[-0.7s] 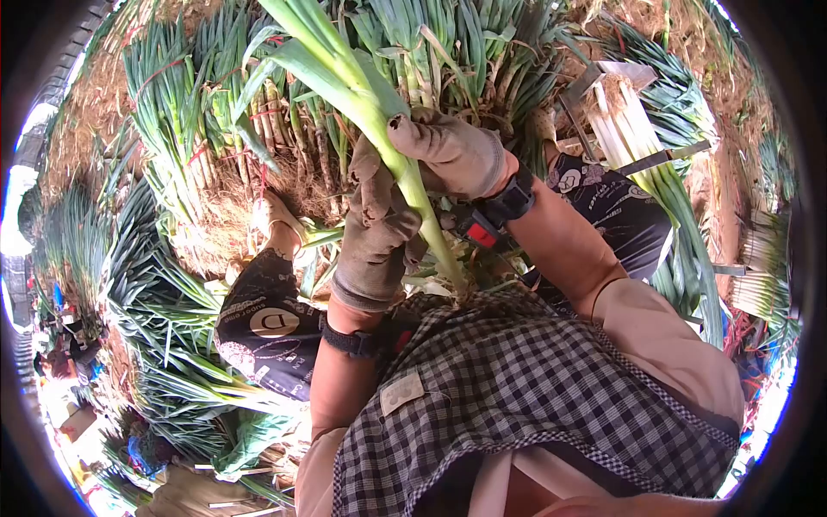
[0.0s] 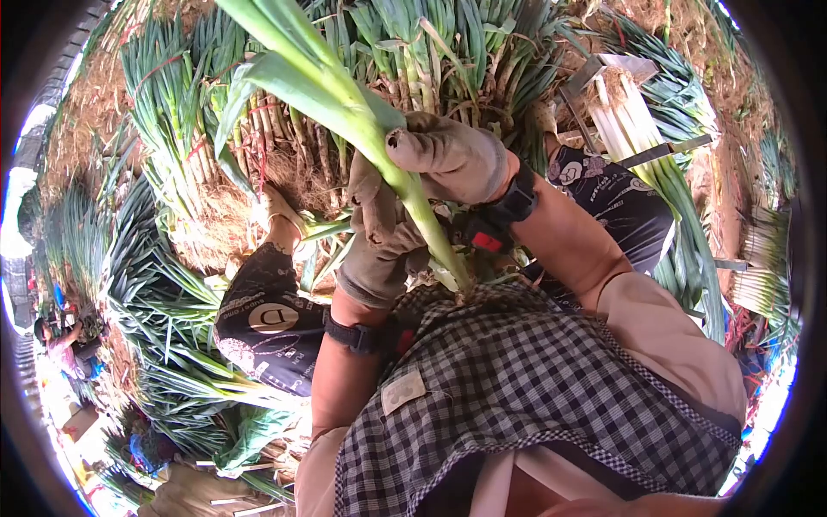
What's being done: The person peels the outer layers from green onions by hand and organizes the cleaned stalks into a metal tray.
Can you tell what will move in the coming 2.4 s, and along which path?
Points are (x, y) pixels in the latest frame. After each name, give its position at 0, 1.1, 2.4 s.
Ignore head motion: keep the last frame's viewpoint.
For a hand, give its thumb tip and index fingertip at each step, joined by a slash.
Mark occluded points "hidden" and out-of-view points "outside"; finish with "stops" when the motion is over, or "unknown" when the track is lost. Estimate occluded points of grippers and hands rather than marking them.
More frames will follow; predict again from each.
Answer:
green onion with long leaves: (364, 129) (235, 183) (238, 319)
left hand: (427, 231)/(416, 203) (310, 205)/(314, 194) (242, 293)/(243, 282)
right hand: (392, 185)/(361, 149) (339, 200)/(343, 169) (273, 224)/(262, 240)

